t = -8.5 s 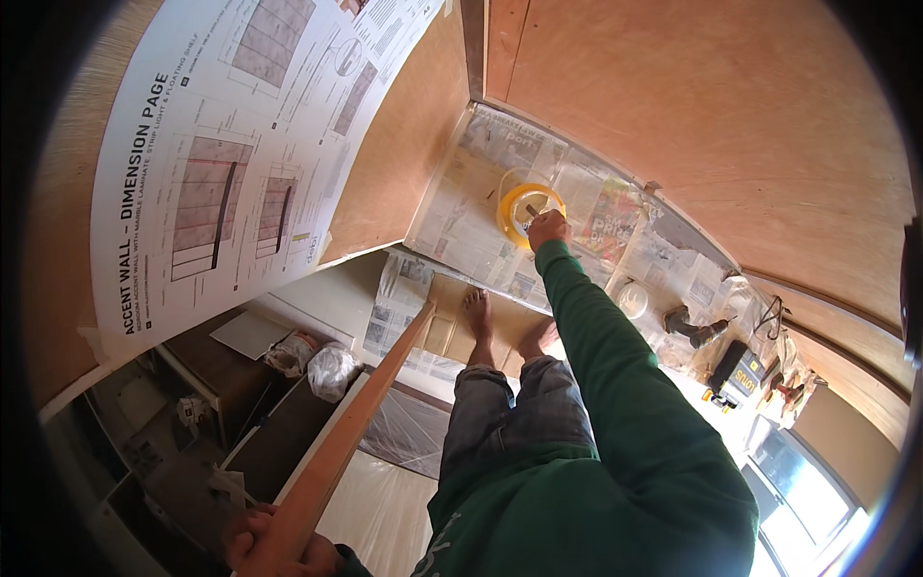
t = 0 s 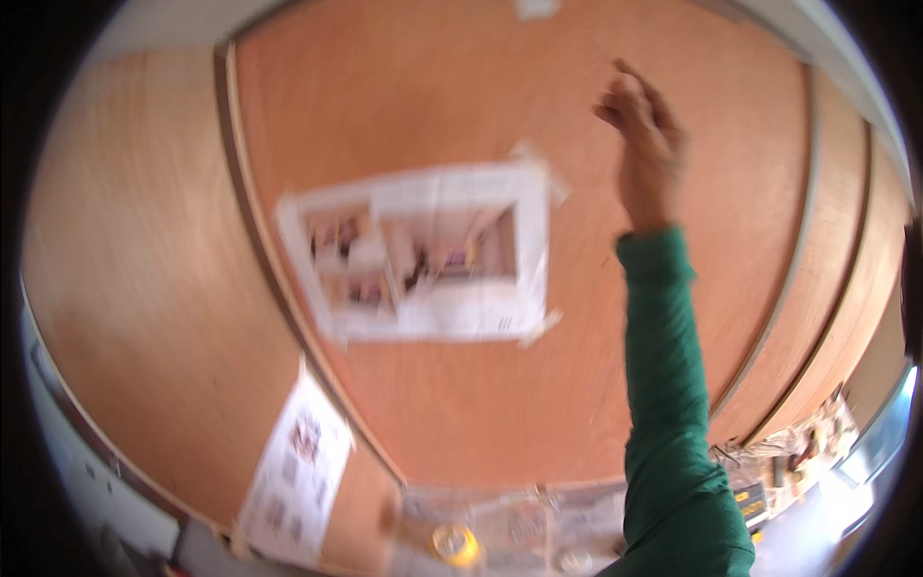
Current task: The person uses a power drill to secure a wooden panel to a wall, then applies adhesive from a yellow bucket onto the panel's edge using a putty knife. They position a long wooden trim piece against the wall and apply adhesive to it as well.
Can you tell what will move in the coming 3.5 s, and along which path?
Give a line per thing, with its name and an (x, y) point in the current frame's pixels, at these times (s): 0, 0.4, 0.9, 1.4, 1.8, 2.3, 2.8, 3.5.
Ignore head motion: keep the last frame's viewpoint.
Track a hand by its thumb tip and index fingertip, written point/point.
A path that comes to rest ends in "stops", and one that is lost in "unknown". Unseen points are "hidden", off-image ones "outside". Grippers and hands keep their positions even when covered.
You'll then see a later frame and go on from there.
narrow dark putty knife: (625, 72) (471, 539) (463, 538) (460, 540) (462, 546) (453, 540) (459, 546) (447, 535)
right hand: (624, 89)/(609, 75) (477, 534)/(481, 540) (459, 544)/(466, 546) (457, 545)/(466, 547) (465, 546)/(467, 550) (462, 540)/(459, 542) (465, 549)/(465, 546) (460, 534)/(456, 529)

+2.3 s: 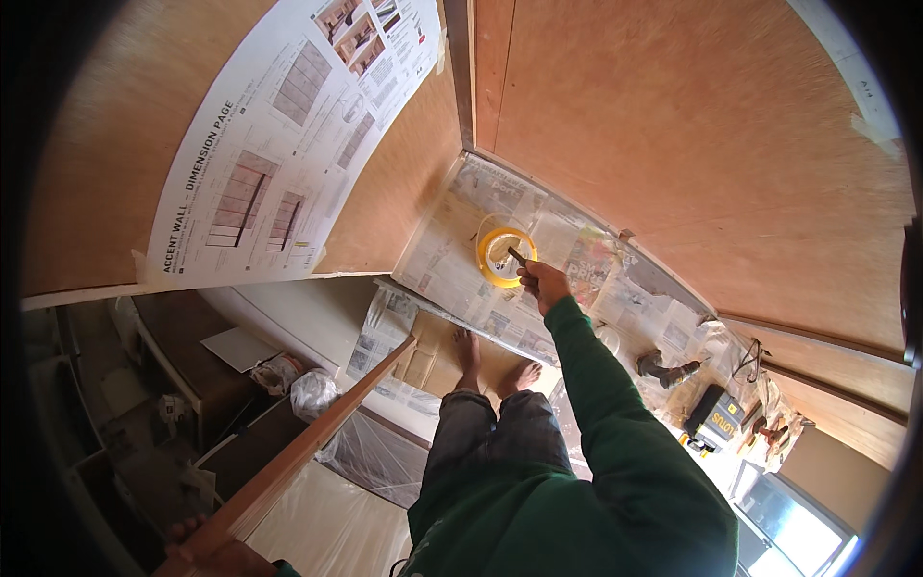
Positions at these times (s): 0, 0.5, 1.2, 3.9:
left hand: (173, 550)/(173, 522) (189, 540)/(189, 543) (167, 540)/(168, 519) unknown
right hand: (529, 265)/(523, 264) (517, 270)/(518, 266) (548, 268)/(548, 260) unknown

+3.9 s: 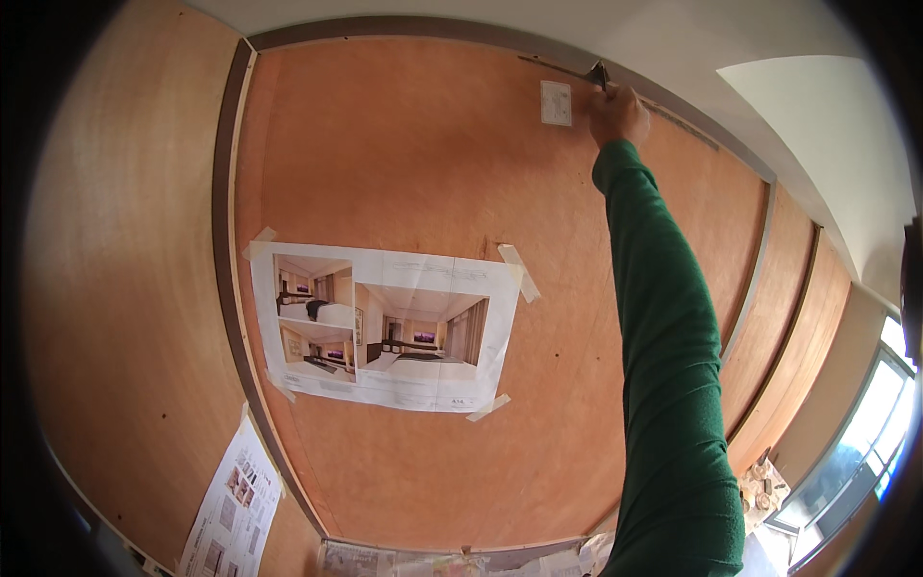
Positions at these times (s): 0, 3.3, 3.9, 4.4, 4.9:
narrow dark putty knife: (601, 78) (603, 75) (607, 84) (650, 234) (658, 419)

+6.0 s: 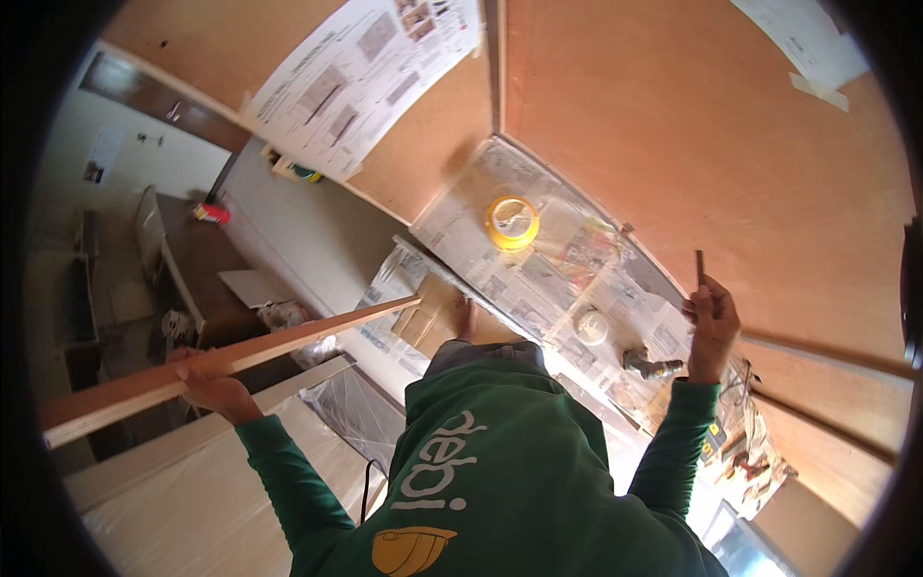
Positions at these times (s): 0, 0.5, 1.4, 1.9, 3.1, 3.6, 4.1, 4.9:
long wooden trim piece: (238, 356) (309, 340) (314, 331) (335, 321) (320, 345) (320, 334) (318, 341) (342, 299)
narrow dark putty knife: (699, 270) (645, 323) (564, 307) (560, 331) (516, 217) (517, 220) stops
left hand: (179, 365)/(188, 355) (271, 334)/(269, 331) (216, 350)/(205, 345) (210, 329)/(196, 328) (199, 376)/(177, 384) (186, 351)/(176, 362) (186, 359)/(170, 369) (446, 263)/(432, 260)
right hand: (704, 289)/(701, 280) (651, 340)/(654, 331) (565, 321)/(565, 321) (555, 336)/(556, 338) (521, 220)/(523, 224) (518, 221)/(521, 225) (512, 219)/(515, 221) (526, 228)/(520, 232)

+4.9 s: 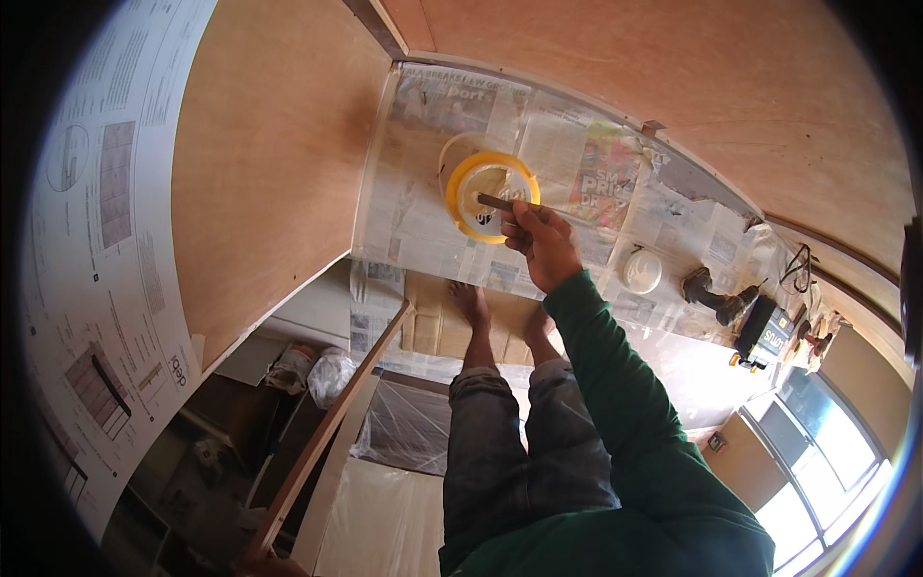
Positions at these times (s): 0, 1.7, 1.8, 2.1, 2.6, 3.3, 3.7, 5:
long wooden trim piece: (329, 426) (359, 376) stops
narrow dark putty knife: (498, 203) (644, 139) (644, 139) (643, 140) (643, 137) stops
left hand: (424, 294)/(402, 288) (479, 286)/(466, 281) stops
right hand: (523, 204)/(513, 208) (651, 148)/(648, 147) (651, 148)/(648, 146) (648, 147)/(647, 145) (648, 145)/(646, 142) (652, 142)/(647, 142) (647, 135)/(643, 137) (656, 143)/(651, 137)

